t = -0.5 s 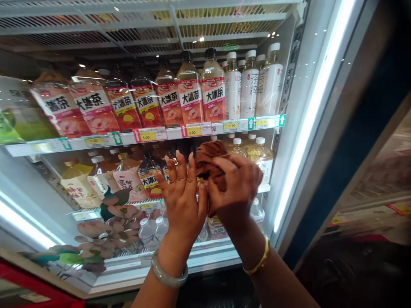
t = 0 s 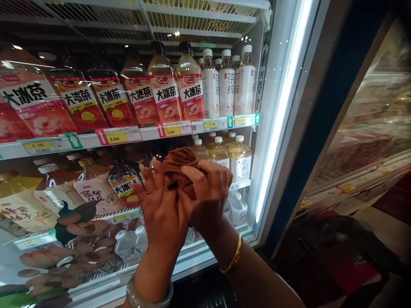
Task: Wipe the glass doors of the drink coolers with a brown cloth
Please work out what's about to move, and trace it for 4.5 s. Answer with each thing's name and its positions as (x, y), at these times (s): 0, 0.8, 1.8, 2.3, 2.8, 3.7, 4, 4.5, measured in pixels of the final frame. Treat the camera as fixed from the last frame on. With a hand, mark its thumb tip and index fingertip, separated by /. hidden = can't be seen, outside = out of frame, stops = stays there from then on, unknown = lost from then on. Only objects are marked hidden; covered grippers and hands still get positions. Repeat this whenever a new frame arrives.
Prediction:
brown cloth: (180, 168) (143, 188) (140, 194) (175, 182) (199, 168) (199, 175) (185, 175) (185, 177)
left hand: (178, 193)/(175, 167) (149, 209)/(142, 184) (121, 213)/(90, 190) (142, 204)/(120, 181) (164, 196)/(148, 175) (170, 199)/(161, 173) (177, 195)/(172, 172) (179, 187)/(172, 162)
right hand: (184, 179)/(185, 167) (152, 206)/(148, 192) (142, 207)/(141, 195) (175, 191)/(174, 182) (201, 177)/(200, 165) (199, 181)/(199, 170) (189, 184)/(191, 171) (187, 185)/(180, 169)

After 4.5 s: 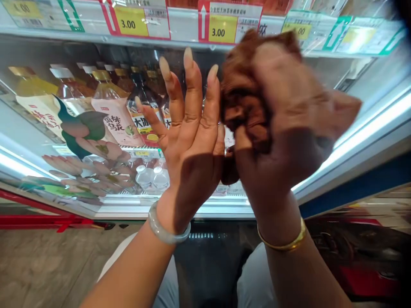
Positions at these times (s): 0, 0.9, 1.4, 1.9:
brown cloth: (247, 94) (305, 90) (298, 98) (320, 92)
left hand: (216, 124)/(215, 76) (214, 130)/(227, 80) (215, 131)/(229, 67) (214, 134)/(232, 67)
right hand: (245, 114)/(243, 72) (291, 115)/(313, 68) (296, 112)/(318, 70) (302, 113)/(340, 63)

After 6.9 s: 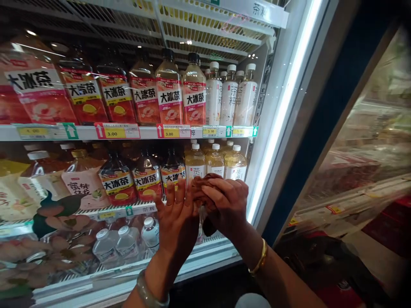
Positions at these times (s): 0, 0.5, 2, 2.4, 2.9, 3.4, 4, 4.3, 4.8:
brown cloth: (206, 193) (193, 196) (192, 193) (192, 204) (200, 195) (215, 192) (199, 205) (233, 189) (238, 188)
left hand: (193, 203)/(192, 184) (181, 213)/(181, 192) (175, 215)/(167, 193) (180, 210)/(172, 188) (181, 214)/(174, 198) (184, 213)/(176, 196) (191, 214)/(183, 195) (193, 212)/(186, 193) (202, 212)/(198, 193)
right hand: (208, 197)/(204, 188) (197, 204)/(194, 194) (195, 198)/(193, 188) (195, 205)/(191, 196) (198, 205)/(196, 194) (214, 198)/(214, 186) (204, 209)/(202, 198) (231, 192)/(235, 181) (236, 190)/(241, 180)

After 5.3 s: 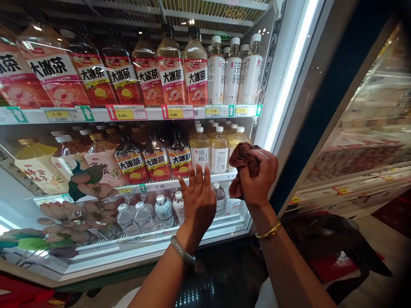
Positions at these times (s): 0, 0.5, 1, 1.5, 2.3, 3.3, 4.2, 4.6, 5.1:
brown cloth: (244, 162) (255, 164) (254, 164) (244, 168) (216, 178) (181, 179) (136, 188) (135, 185) (124, 191)
left hand: (210, 187)/(207, 168) (219, 193)/(219, 174) (223, 194)/(224, 174) (213, 184)/(207, 164) (209, 184)/(202, 163) (176, 194)/(167, 173) (139, 197)/(125, 174) (137, 194)/(122, 172) (123, 192)/(105, 170)
right hand: (241, 164)/(246, 154) (252, 165)/(259, 156) (252, 167)/(257, 157) (241, 170)/(245, 160) (218, 181)/(216, 171) (186, 183)/(183, 172) (141, 194)/(137, 182) (144, 192)/(138, 179) (133, 198)/(124, 187)

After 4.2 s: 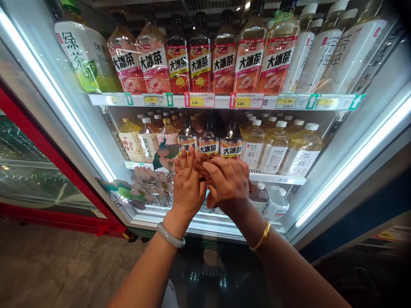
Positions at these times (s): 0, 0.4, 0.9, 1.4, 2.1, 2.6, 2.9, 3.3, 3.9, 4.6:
brown cloth: (205, 167) (204, 164) (194, 167) (188, 167) (195, 165) (193, 167) (217, 157) (233, 153) (262, 148) (236, 163)
left hand: (201, 176)/(200, 152) (199, 173)/(197, 150) (190, 168)/(185, 146) (181, 169)/(174, 147) (184, 169)/(176, 148) (184, 172)/(178, 147) (190, 171)/(183, 149) (195, 171)/(188, 148) (214, 169)/(209, 146) (229, 170)/(225, 144)
right hand: (208, 173)/(207, 161) (210, 173)/(208, 159) (199, 175)/(195, 163) (192, 174)/(189, 162) (205, 172)/(199, 163) (201, 175)/(195, 165) (217, 162)/(217, 149) (229, 158)/(232, 143) (259, 151)/(263, 136) (241, 166)/(240, 153)

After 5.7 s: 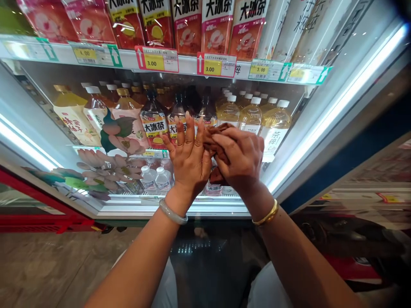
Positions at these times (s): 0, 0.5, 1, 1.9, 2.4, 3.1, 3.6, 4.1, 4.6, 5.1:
brown cloth: (216, 145) (214, 143) (224, 140) (247, 134) (255, 131) (259, 125) (264, 131) (280, 131) (309, 102) (307, 111)
left hand: (207, 150)/(203, 120) (206, 151)/(204, 121) (211, 152)/(208, 123) (219, 155)/(221, 128) (221, 155)/(223, 128) (260, 182)/(252, 178) (270, 193)/(256, 139) (291, 159)/(308, 134) (301, 133)/(336, 114) (303, 138)/(333, 119)
right hand: (220, 147)/(219, 135) (219, 148)/(217, 134) (228, 144)/(229, 129) (248, 134)/(254, 120) (256, 129)/(264, 115) (263, 127)/(270, 113) (279, 138)/(262, 132) (331, 121)/(329, 98) (315, 125)/(331, 96) (318, 127)/(326, 102)

